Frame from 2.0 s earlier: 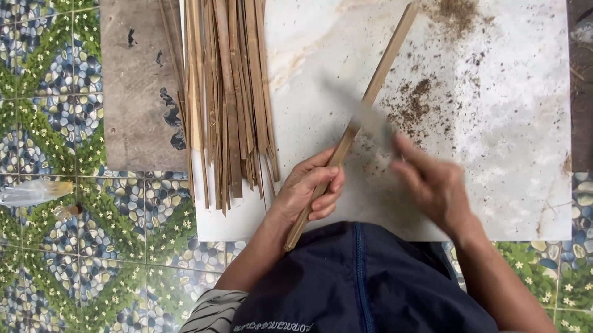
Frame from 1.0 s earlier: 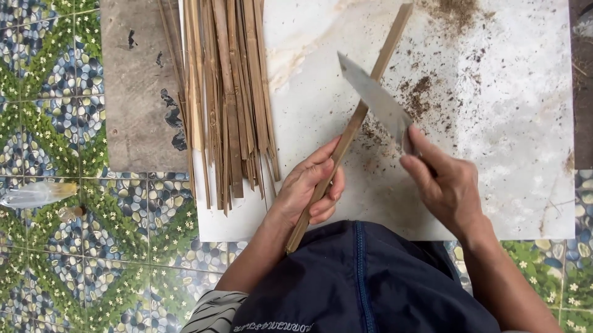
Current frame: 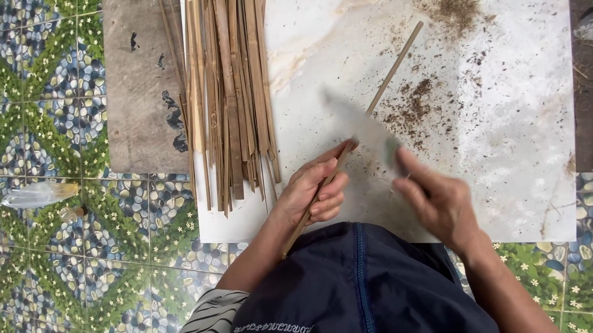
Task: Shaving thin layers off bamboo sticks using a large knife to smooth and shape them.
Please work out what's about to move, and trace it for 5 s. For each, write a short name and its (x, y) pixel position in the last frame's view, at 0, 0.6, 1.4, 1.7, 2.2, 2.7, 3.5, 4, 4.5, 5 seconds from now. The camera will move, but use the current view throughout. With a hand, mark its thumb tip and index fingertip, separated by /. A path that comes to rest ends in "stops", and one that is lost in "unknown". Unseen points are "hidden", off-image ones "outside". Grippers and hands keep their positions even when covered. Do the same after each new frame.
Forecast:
flat bamboo strip: (355, 139) (354, 139) (300, 101) (297, 116) (277, 162) (330, 192) (331, 184) (329, 184) (331, 183) (340, 178)
large knife with wooden handle: (378, 141) (381, 136) (420, 104) (429, 110) (466, 99) (472, 80) (366, 168) (398, 126) (378, 158) (422, 115)
left hand: (332, 159)/(354, 138) (332, 156)/(356, 146) (311, 123)/(315, 115) (308, 120)/(303, 106) (318, 167)/(329, 138) (323, 198)/(346, 169) (333, 185)/(344, 176) (328, 193)/(341, 163) (329, 182)/(344, 165) (339, 179)/(360, 169)
right hand: (396, 183)/(394, 150) (401, 175)/(398, 144) (442, 138)/(435, 169) (429, 148)/(414, 156) (441, 141)/(442, 143) (442, 120)/(439, 119) (395, 199)/(386, 177) (419, 167)/(416, 145) (408, 188)/(400, 167) (437, 164)/(438, 138)

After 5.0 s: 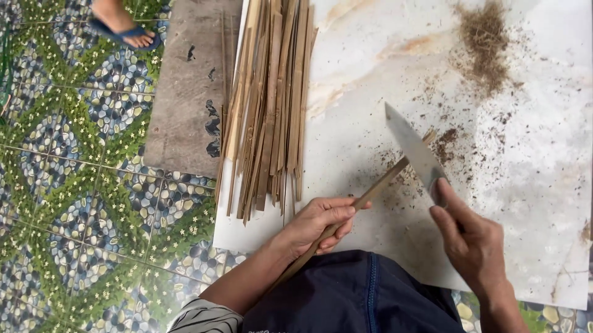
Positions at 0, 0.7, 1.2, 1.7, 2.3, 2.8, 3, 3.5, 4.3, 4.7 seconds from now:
flat bamboo strip: (352, 210) (355, 210) (356, 211) (364, 208) (365, 207) (372, 210) stops
large knife with wooden handle: (426, 166) (430, 163) (385, 215) (395, 205) (396, 210) (445, 166) (411, 199) (436, 185) (405, 204) (413, 196)
left hand: (352, 210)/(370, 205) (363, 208)/(381, 185) (361, 209)/(378, 194) (368, 207)/(381, 199) (365, 207)/(375, 206) (370, 212)/(386, 187) (368, 210)/(386, 189) (368, 214)/(385, 192) (367, 208)/(383, 204) (368, 204)/(391, 200)
right hand: (437, 210)/(439, 187) (440, 208)/(447, 179) (407, 248)/(401, 219) (416, 238)/(412, 207) (419, 243)/(411, 214) (450, 214)/(450, 185) (434, 231)/(427, 204) (447, 223)/(449, 193) (431, 235)/(423, 208) (439, 229)/(435, 201)

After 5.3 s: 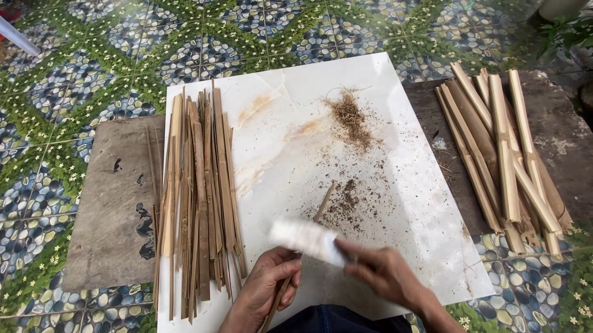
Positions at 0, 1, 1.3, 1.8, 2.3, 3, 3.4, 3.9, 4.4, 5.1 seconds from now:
large knife with wooden handle: (321, 245) (332, 222) (326, 231) (326, 243) (332, 219) (339, 212) (335, 221) (329, 240) (324, 245) (313, 260)
left hand: (298, 262)/(306, 253) (300, 263)/(309, 243) (297, 263)/(308, 244) (298, 264)/(307, 243) (300, 264)/(306, 242) (302, 263)/(309, 240) (302, 265)/(309, 241) (301, 265)/(308, 246) (302, 266)/(307, 264) (295, 256)/(301, 240)
right hand: (347, 268)/(336, 244) (353, 246)/(345, 224) (349, 252)/(337, 234) (344, 263)/(334, 245) (351, 245)/(345, 224) (357, 239)/(352, 218) (357, 247)/(349, 226) (347, 257)/(337, 239) (347, 266)/(336, 247) (339, 283)/(326, 257)

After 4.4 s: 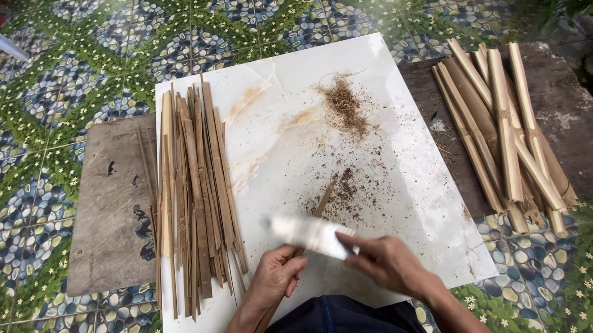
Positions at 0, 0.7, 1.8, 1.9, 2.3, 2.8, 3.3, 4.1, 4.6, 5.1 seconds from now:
flat bamboo strip: (298, 253) (295, 256) (316, 268) (315, 269) (308, 253) (299, 239) (298, 238) (293, 235) (293, 238) (295, 233)
large knife with wooden handle: (326, 239) (315, 255) (372, 181) (367, 170) (381, 147) (336, 211) (327, 216) (321, 237) (334, 205) (329, 229)
left hand: (305, 261)/(310, 259) (297, 251)/(303, 234) (317, 276)/(330, 249) (317, 277)/(332, 252) (298, 276)/(311, 255) (296, 252)/(305, 233) (292, 250)/(304, 236) (286, 246)/(300, 235) (287, 252)/(298, 244) (289, 248)/(301, 251)
right hand: (350, 258)/(338, 240) (342, 276)/(329, 251) (353, 205)/(366, 166) (353, 207)/(362, 164) (375, 188)/(384, 155) (352, 240)/(346, 216) (352, 239)/(340, 219) (349, 256)/(339, 229) (358, 236)/(352, 218) (358, 245)/(348, 226)

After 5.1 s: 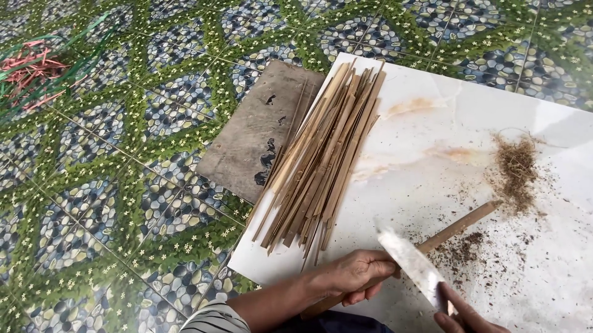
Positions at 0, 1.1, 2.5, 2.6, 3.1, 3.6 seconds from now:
flat bamboo strip: (404, 258) (394, 266) (409, 275) (408, 273) (398, 267) (402, 281)
large knife with wooden handle: (424, 276) (448, 258) (477, 263) (459, 267) (428, 284) (469, 261)
left hand: (391, 266)/(398, 277) (390, 272)/(402, 274) (400, 280)/(415, 282) (399, 279)/(411, 279) (396, 274)/(409, 270) (400, 286)/(418, 272)
right hand: (448, 314)/(448, 289) (468, 302)/(476, 279) (473, 309)/(482, 283) (463, 311)/(467, 286) (449, 318)/(450, 288) (466, 310)/(473, 282)

